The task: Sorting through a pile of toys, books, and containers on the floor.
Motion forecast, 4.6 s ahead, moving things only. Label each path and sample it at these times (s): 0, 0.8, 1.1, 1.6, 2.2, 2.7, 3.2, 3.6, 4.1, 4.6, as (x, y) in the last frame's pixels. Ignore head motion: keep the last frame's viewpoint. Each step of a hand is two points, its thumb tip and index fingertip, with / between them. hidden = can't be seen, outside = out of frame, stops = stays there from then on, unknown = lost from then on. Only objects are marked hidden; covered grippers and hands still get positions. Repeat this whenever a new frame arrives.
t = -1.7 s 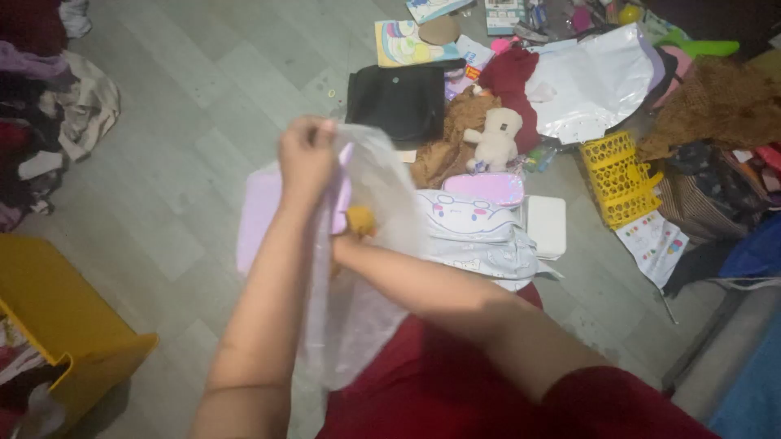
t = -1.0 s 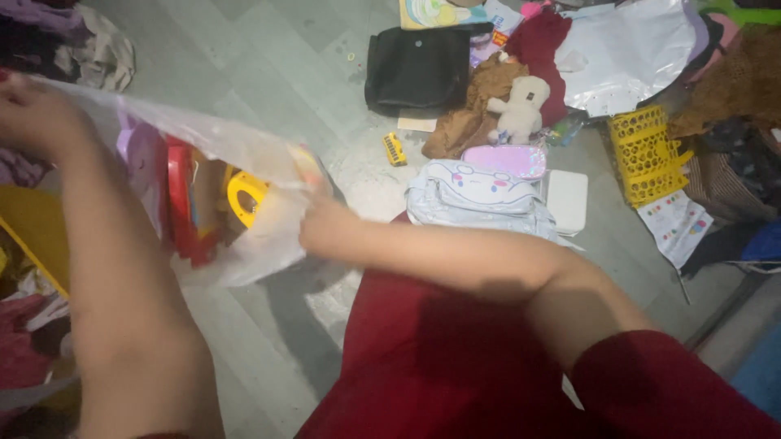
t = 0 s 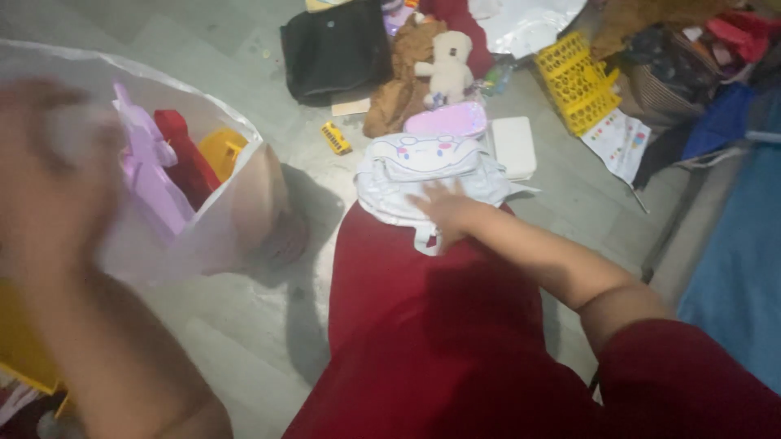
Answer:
translucent plastic bag of toys: (147, 222) (195, 196) (194, 192) (193, 187) stops
pale blue cartoon backpack: (430, 180) (636, 190) (660, 267) stops
white rectangular plastic tray: (514, 146) (514, 146) (514, 146) (514, 146) (494, 158) (458, 96) (411, 134) (398, 146) (388, 155) (367, 149)
white sheet of paper: hidden (543, 212) (543, 212) (554, 202) (542, 214) (542, 214) (542, 214) (542, 214) (553, 234) (545, 192)
right hand: (426, 245)/(406, 194) (671, 206)/(679, 191) (719, 283)/(751, 292) (520, 203)/(525, 193) (476, 178)/(514, 154) (468, 107)/(447, 97) (411, 150)/(431, 123) (402, 165)/(426, 136) (549, 241)/(550, 243) (506, 192)/(509, 193)

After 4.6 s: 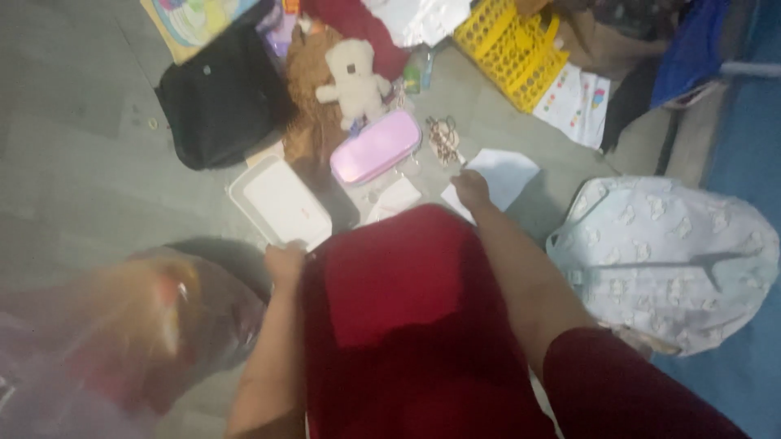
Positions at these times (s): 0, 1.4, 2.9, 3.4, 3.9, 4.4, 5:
white rectangular plastic tray: (281, 205) (262, 145) (271, 146) (275, 210) stops
purple and white baby wipes pack: (282, 24) (249, 6) (288, 46) (263, 109) (263, 147) (263, 150) (278, 160)
white sheet of paper: (494, 180) hidden (420, 226) stops
left hand: (297, 241)/(292, 243) (277, 191)/(259, 175) (284, 154)/(278, 146) (267, 120)/(264, 116) (283, 141)/(264, 131) (269, 138)/(252, 131) (275, 156)/(247, 144)
right hand: (455, 181)/(460, 178) (274, 30)/(272, 21) (322, 42)/(312, 1) (295, 151)/(286, 124) (284, 137)/(280, 126) (292, 159)/(297, 155) (300, 161)/(309, 160)

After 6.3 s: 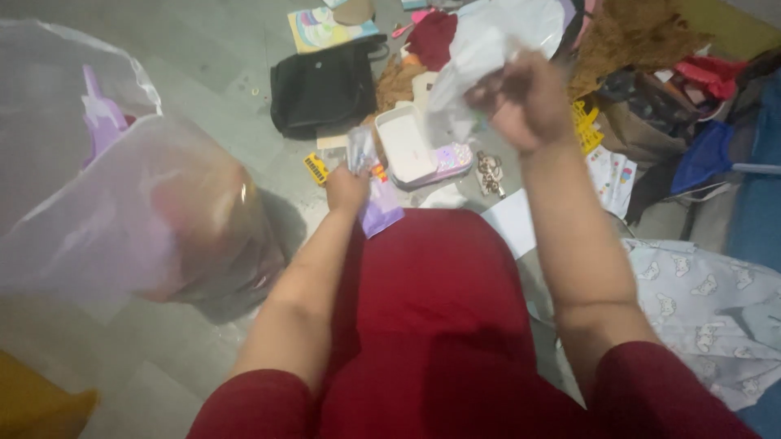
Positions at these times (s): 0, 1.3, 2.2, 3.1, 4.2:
white rectangular plastic tray: (406, 144) (403, 123) (410, 86) (412, 131) (429, 141)
purple and white baby wipes pack: (372, 180) (527, 182) stops
white wet wipe: (466, 76) (457, 147) (436, 117) (410, 134) (405, 127)
left hand: (371, 168)/(357, 155) (399, 177)/(380, 173) (412, 120)/(385, 96) (368, 123)/(405, 114) (366, 130)/(404, 120)
right hand: (508, 65)/(503, 70) (460, 149)/(451, 146) (418, 111)/(418, 104) (391, 207)/(411, 155) (378, 207)/(397, 141)

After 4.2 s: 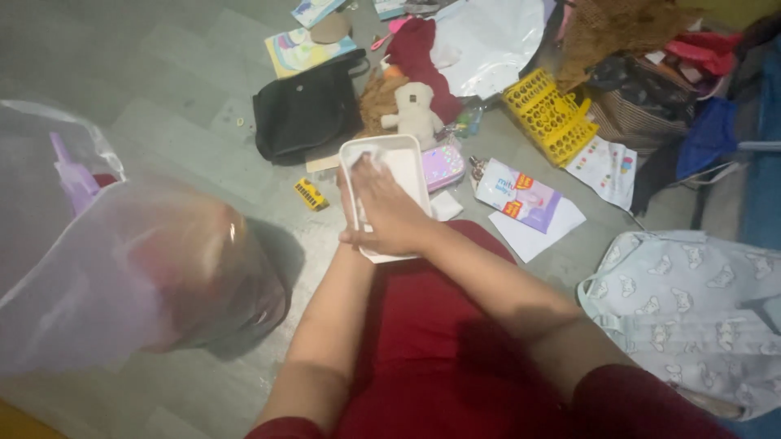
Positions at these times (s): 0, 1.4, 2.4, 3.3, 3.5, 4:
white rectangular plastic tray: (384, 195) (392, 177) (377, 182) (416, 184) (408, 174) (402, 179)
white wet wipe: (372, 162) (406, 163) (399, 231) hidden hidden (449, 167)
left hand: (336, 164)/(374, 148) (378, 142)/(396, 138) (344, 145)/(370, 138) (435, 206)/(405, 137) (429, 196)/(395, 133) (367, 154)/(388, 163)
right hand: (353, 247)/(365, 177) (413, 173)/(395, 161) (404, 244)/(399, 237) (472, 145)/(412, 142) (436, 175)/(424, 160) (458, 148)/(458, 142)

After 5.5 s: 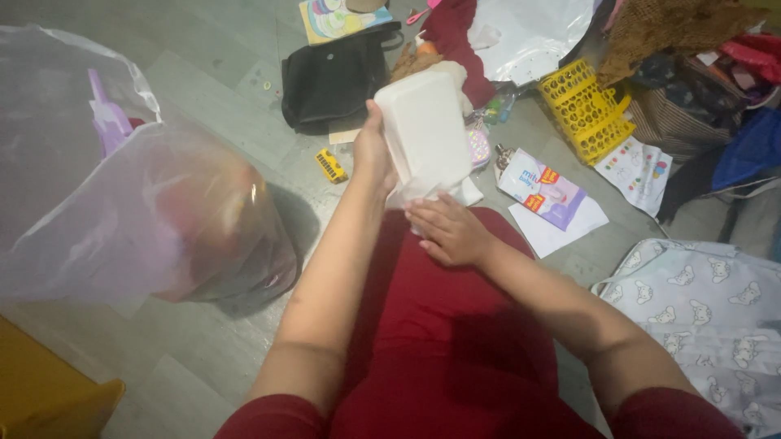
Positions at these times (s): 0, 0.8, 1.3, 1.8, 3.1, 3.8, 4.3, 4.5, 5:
white rectangular plastic tray: (425, 134) (411, 149) (418, 152) (415, 155) (293, 225) (326, 223) (351, 210) stops
pink pencil case: (477, 144) (477, 144) (477, 144) (477, 144) (477, 144) (477, 144) (477, 144) (477, 144) (466, 82)
white wet wipe: (417, 195) (423, 156) (449, 190) (458, 206) (448, 214) (478, 189) (459, 193) (431, 202) (409, 218)
folded white tissue: (467, 193) (467, 193) (467, 193) (467, 193) (431, 229) (508, 225) (558, 178) stops
small yellow toy bus: (331, 166) (331, 166) (331, 166) (331, 166) (331, 166) (331, 173) (358, 165) stops
left hand: (373, 103)/(408, 102) (378, 138)/(409, 129) (360, 148)/(390, 132) (353, 153)/(377, 125) (284, 230)/(275, 224) (316, 238)/(307, 234) (410, 208)/(396, 193) (424, 207)/(423, 204) (410, 218)/(403, 233)
right hand: (421, 239)/(410, 210) (410, 175)/(421, 144) (441, 198)/(454, 180) (457, 188)/(450, 174) (446, 220)/(452, 213) (500, 207)/(503, 202) (465, 207)/(462, 205) (440, 203)/(431, 199) (442, 216)/(424, 184)

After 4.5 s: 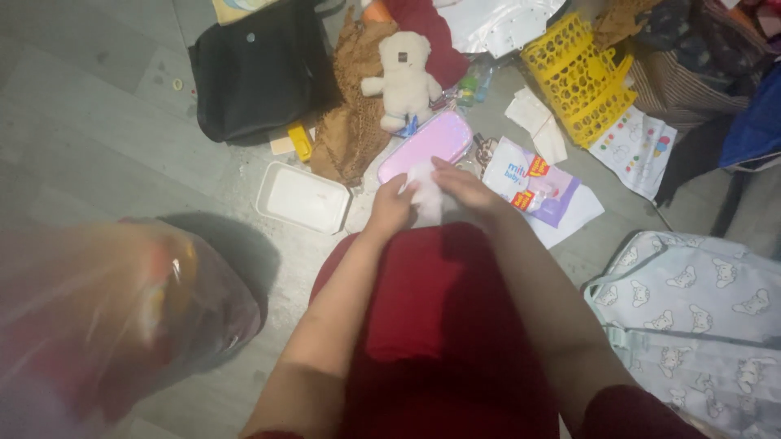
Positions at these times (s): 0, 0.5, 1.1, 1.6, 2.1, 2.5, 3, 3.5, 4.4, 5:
pale blue cartoon backpack: (689, 329) (689, 329) (689, 329) (689, 329) (689, 329) (689, 329) (689, 329) (677, 286) (705, 323) (696, 305)
pink pencil case: (426, 146) (448, 157) (498, 161) (472, 166) (537, 142) (754, 291) (709, 380) (693, 399) (769, 342) hidden
white wet wipe: (423, 193) (397, 209) hidden hidden (532, 193) (438, 195) stops
left hand: (416, 183)/(414, 174) (400, 192)/(395, 206) (416, 141)/(445, 131) (441, 182)/(466, 179) (525, 228)/(518, 208) (436, 165)/(425, 138) (608, 244)/(593, 224) (643, 280)/(647, 252) (658, 318)/(677, 254) (680, 317)/(686, 260)
right hand: (435, 177)/(424, 167) (439, 183)/(414, 147) (550, 188)/(543, 154) (517, 199)/(528, 183) (568, 180)/(587, 176) (764, 318)/outside (689, 383)/(737, 381) (752, 407)/(757, 373) (732, 329)/outside outside

